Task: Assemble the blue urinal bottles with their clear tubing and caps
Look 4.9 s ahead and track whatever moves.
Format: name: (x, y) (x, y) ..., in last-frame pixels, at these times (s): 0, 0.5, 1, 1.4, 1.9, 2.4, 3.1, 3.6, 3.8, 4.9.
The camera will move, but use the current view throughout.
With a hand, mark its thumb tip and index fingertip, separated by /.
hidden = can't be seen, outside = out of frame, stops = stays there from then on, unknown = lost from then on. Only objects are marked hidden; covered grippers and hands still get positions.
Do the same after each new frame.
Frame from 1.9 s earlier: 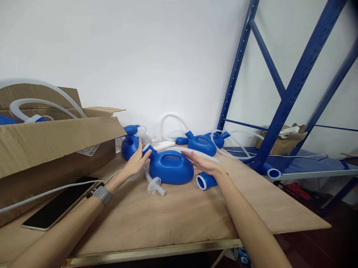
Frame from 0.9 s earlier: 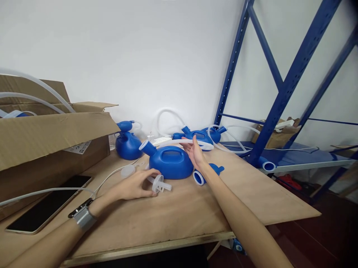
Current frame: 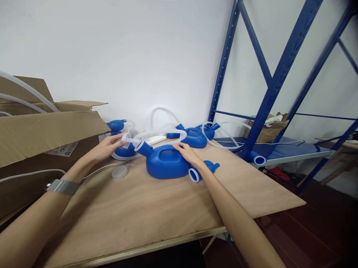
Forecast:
clear corrugated tube with connector cap: (165, 132) (168, 132) (167, 127) (170, 133) (173, 138) (172, 138) (173, 139) (173, 139) (173, 135) (176, 138)
left hand: (129, 140)/(132, 136) (144, 149)/(146, 140) (145, 152)/(148, 143) (157, 139)/(151, 148) (152, 147)/(147, 151) (152, 146)/(147, 151) (151, 148)/(146, 150) (150, 148)/(146, 150) (153, 146)/(150, 146) (151, 146)/(152, 147)
right hand: (172, 144)/(171, 148) (173, 144)/(171, 147) (174, 144)/(171, 147) (157, 136)/(159, 145) (154, 150)/(156, 152) (152, 151)/(155, 152) (152, 151)/(156, 152) (152, 152)/(156, 151) (153, 148)/(157, 149) (193, 128)/(194, 127)

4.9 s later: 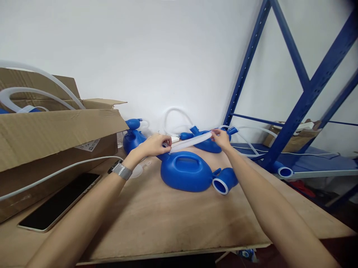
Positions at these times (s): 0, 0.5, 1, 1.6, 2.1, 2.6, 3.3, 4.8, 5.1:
blue urinal bottle: (186, 173) (186, 169) (180, 161) stops
clear corrugated tube with connector cap: (193, 141) (225, 160) (214, 184) (192, 228) (177, 228) (182, 228) (183, 236) (179, 232) (179, 232)
blue funnel receiver with white rim: (226, 180) (226, 180) (226, 180) (226, 180) (235, 181) (232, 130) (213, 142) (212, 144) (211, 145)
left hand: (169, 148)/(170, 148) (172, 142)/(171, 143) (169, 137)/(169, 135) (174, 126)/(173, 130) (152, 144)/(153, 146) (160, 145)/(158, 150) (160, 150)/(157, 151) (154, 149)/(154, 151) (155, 149)/(155, 151)
right hand: (211, 131)/(211, 130) (356, 65)/(352, 51) unknown

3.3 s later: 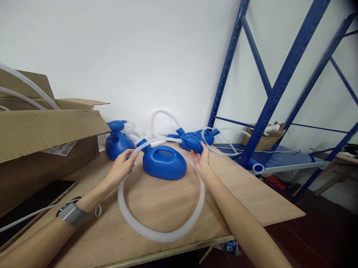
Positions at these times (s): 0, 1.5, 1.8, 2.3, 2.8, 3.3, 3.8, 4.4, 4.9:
clear corrugated tube with connector cap: (163, 237) (160, 233) (160, 234) (161, 234) (160, 233) (161, 233) (161, 233) (159, 238) (160, 260)
left hand: (142, 152)/(140, 153) (137, 151)/(138, 153) (138, 151)/(138, 153) (137, 151)/(138, 153) (137, 151)/(138, 153) (137, 151)/(138, 152) (138, 151)/(138, 152) (139, 156)/(139, 156) (143, 162)/(139, 159)

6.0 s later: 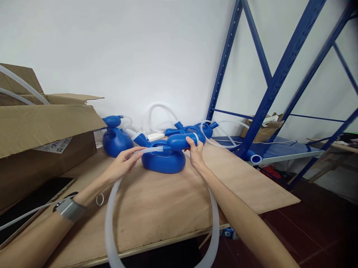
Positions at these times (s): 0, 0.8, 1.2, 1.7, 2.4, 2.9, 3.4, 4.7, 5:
clear corrugated tube with connector cap: (111, 227) (111, 228) (110, 233) (101, 241) (98, 242) (97, 242) (98, 238) (94, 244) (93, 245)
blue funnel receiver with white rim: (180, 141) (180, 141) (177, 141) (176, 143) (175, 145) (174, 148) (174, 147) (170, 148) (170, 149)
left hand: (144, 151)/(146, 149) (144, 150)/(147, 149) (146, 152)/(146, 157) (146, 155)/(137, 165) (147, 157)/(145, 163) (149, 162)/(147, 170) (149, 159)/(144, 168) (149, 163)/(148, 163) (151, 164)/(148, 165)
right hand: (187, 136)/(189, 143) (186, 135)/(188, 143) (184, 136)/(186, 143) (181, 138)/(185, 142) (180, 139)/(184, 142) (177, 143)/(182, 145) (178, 141)/(181, 145) (173, 145)/(178, 146) (172, 147)/(176, 145)

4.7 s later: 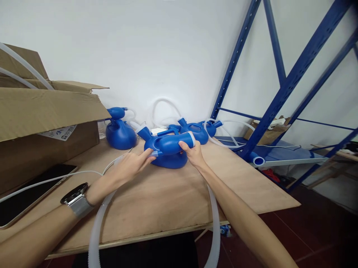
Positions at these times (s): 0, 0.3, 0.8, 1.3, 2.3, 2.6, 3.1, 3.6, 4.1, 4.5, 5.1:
clear corrugated tube with connector cap: (96, 231) (95, 232) (93, 231) (160, 244) (155, 233) (153, 241) (161, 249) (172, 238) (164, 221) (157, 245) (109, 217)
blue funnel receiver with white rim: (175, 144) (174, 144) (173, 145) (196, 133) (202, 135) (201, 137) (200, 136) (204, 136) (204, 135) (201, 137) (195, 138)
left hand: (153, 157)/(151, 157) (154, 158)/(151, 159) (157, 160)/(153, 162) (148, 140)/(148, 141) (144, 142)/(146, 147) (147, 150)/(144, 150) (151, 149)/(149, 151) (145, 139)/(148, 146) (150, 146)/(150, 148) (152, 152)/(149, 151) (158, 147)/(159, 139)
right hand: (178, 141)/(183, 142) (177, 142)/(181, 141) (174, 145)/(181, 140) (204, 128)/(202, 134) (212, 132)/(211, 134) (211, 133)/(212, 135) (209, 132)/(210, 136) (214, 133)/(214, 135) (214, 133)/(214, 136) (211, 133)/(211, 135) (203, 132)/(204, 136)

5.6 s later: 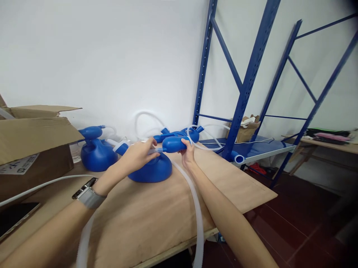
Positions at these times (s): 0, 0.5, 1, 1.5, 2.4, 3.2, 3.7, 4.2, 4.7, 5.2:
clear corrugated tube with connector cap: (84, 242) (82, 252) (84, 255) (98, 250) (103, 250) (98, 246) (94, 251) (85, 260) (88, 254) (88, 255)
left hand: (160, 153)/(158, 146) (162, 152)/(157, 147) (163, 157)/(166, 154) (160, 159)/(156, 149) (163, 162)/(160, 160) (164, 158)/(160, 163) (161, 161)/(156, 164) (154, 161)/(152, 165) (159, 164)/(153, 167) (158, 163)/(154, 170)

